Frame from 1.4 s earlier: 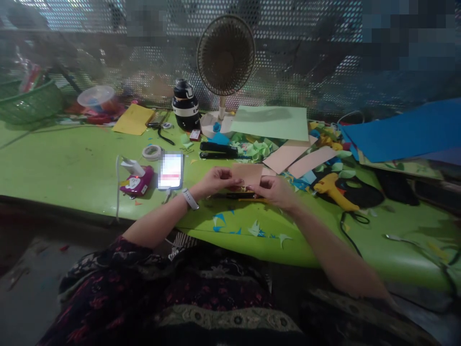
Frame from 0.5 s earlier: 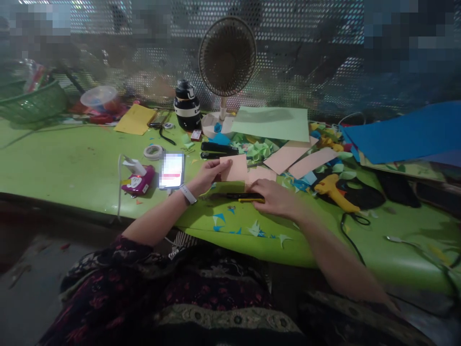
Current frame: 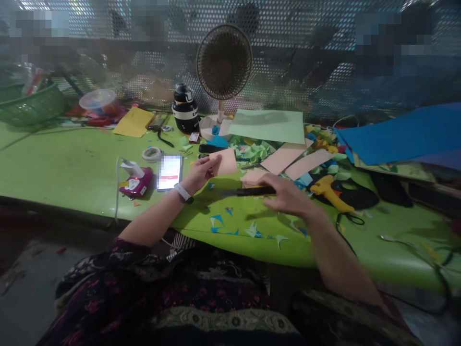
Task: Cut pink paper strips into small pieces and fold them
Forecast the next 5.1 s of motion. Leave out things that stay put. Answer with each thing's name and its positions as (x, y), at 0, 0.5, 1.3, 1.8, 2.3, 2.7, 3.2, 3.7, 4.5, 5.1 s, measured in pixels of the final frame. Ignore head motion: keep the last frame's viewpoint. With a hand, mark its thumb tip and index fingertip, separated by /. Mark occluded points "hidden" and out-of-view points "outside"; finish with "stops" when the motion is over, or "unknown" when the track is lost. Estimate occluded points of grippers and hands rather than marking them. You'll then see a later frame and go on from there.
yellow and black utility knife: (252, 191) (270, 169) (256, 176) (256, 176) (255, 177) (255, 177) (251, 180) (248, 182) (243, 201) (243, 201)
small pink paper piece: (224, 161) (223, 162) (227, 166) (227, 167) (225, 166) (224, 165) (226, 166) (227, 165) (241, 181) (259, 180)
left hand: (221, 156)/(219, 159) (220, 157)/(218, 160) (226, 161)/(223, 165) (226, 161)/(223, 165) (223, 160)/(221, 164) (223, 160)/(221, 164) (223, 160)/(221, 165) (224, 160)/(222, 165) (238, 173)/(236, 176) (236, 171)/(235, 174)
right hand: (264, 198)/(256, 190) (282, 178)/(279, 170) (269, 184)/(263, 174) (269, 183)/(260, 174) (269, 183)/(261, 176) (267, 184)/(259, 175) (262, 186)/(254, 177) (255, 187)/(248, 181) (248, 180)/(252, 175) (274, 169)/(276, 159)

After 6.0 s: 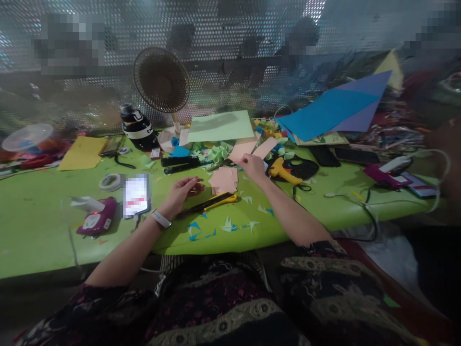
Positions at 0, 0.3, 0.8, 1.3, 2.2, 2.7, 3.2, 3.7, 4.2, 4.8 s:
pink paper strip: (241, 152) (239, 154) (201, 182) (204, 175) (206, 173) (204, 172) (204, 172) (205, 171) (202, 167) (201, 176)
left hand: (199, 177)/(201, 180) (200, 177)/(201, 181) (197, 173)/(205, 181) (208, 190)/(213, 185) (204, 183)/(207, 184) (202, 179)/(205, 183) (206, 186)/(208, 182) (210, 192)/(209, 186) (207, 187)/(206, 183) (200, 180)/(199, 176)
right hand: (236, 160)/(240, 165) (238, 159)/(240, 166) (208, 201)/(204, 201) (208, 190)/(211, 191) (212, 179)/(219, 180) (210, 178)/(217, 184) (211, 177)/(219, 184) (211, 176)/(218, 182) (207, 189)/(213, 190) (207, 190)/(215, 193)

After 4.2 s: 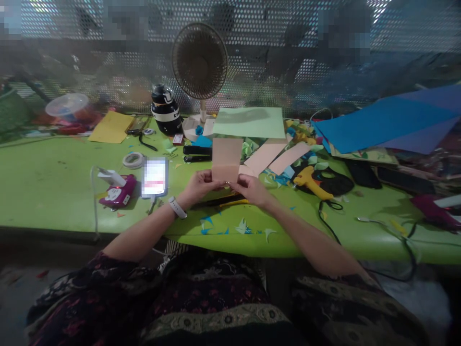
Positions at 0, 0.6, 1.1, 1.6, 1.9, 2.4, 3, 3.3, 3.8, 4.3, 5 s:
yellow and black utility knife: (228, 200) (228, 200) (228, 200) (228, 200) (228, 200) (228, 200) (228, 200) (228, 200) (225, 203) (248, 166) (250, 164)
pink paper strip: (226, 161) (223, 171) (224, 167) (225, 166) (226, 164) (222, 166) (229, 155) (219, 164) (209, 157) (202, 151) (203, 152)
left hand: (227, 183)/(225, 179) (221, 175)/(220, 171) (221, 174)/(219, 171) (222, 177)/(218, 174) (226, 186)/(226, 179) (228, 191)/(228, 184) (218, 181)/(217, 175) (213, 169)/(216, 170) (209, 162)/(209, 160) (203, 158)/(203, 158) (204, 159)/(205, 158)
right hand: (226, 185)/(231, 187) (227, 186)/(233, 190) (226, 187)/(226, 184) (226, 187)/(225, 185) (228, 185)/(227, 183) (226, 188)/(227, 184) (238, 175)/(240, 173) (229, 184)/(231, 179) (225, 208)/(223, 201) (252, 172)/(251, 164) (254, 170)/(253, 162)

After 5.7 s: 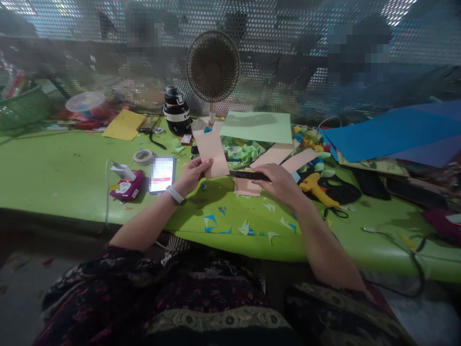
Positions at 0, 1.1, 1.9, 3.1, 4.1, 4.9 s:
yellow and black utility knife: (249, 175) (242, 180) (231, 202) stops
pink paper strip: (212, 155) (214, 156) (216, 158) (225, 174) (230, 176) (236, 177)
left hand: (214, 161)/(214, 160) (215, 162)/(215, 162) (218, 163)/(216, 161) (224, 165)/(222, 170) (223, 167)/(223, 169) (232, 177)/(234, 174)
right hand: (253, 180)/(249, 173) (243, 184)/(239, 177) (231, 205)/(230, 199) (230, 187)/(239, 179) (236, 188)/(229, 189) (237, 178)/(242, 180)

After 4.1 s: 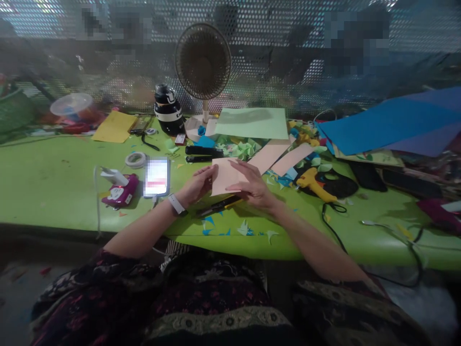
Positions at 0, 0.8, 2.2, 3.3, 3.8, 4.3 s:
pink paper strip: (226, 176) (233, 176) (231, 184) (228, 177) (233, 175) (229, 172)
left hand: (219, 167)/(218, 169) (228, 177)/(230, 174) (236, 196)/(235, 189) (230, 191)/(230, 181) (228, 189)/(227, 179) (224, 186)/(223, 177)
right hand: (233, 188)/(226, 189) (233, 177)/(238, 179) (237, 175)/(242, 184) (229, 186)/(243, 190) (231, 191)/(231, 188) (239, 187)/(239, 189)

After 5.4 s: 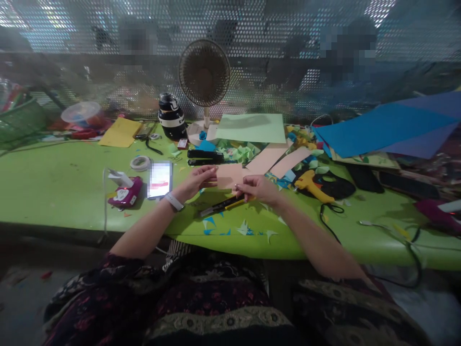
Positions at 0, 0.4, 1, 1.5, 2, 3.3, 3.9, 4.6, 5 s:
yellow and black utility knife: (225, 205) (234, 193) (247, 175) (246, 175) (246, 176) (237, 181) (236, 182) (236, 184) (234, 181)
pink paper strip: (229, 176) (218, 176) (203, 166) (205, 168) (204, 168) (211, 172) stops
left hand: (219, 171)/(219, 170) (214, 165)/(213, 164) (200, 154)/(201, 156) (201, 155)/(202, 157) (201, 156)/(202, 157) (205, 159)/(206, 162) stops

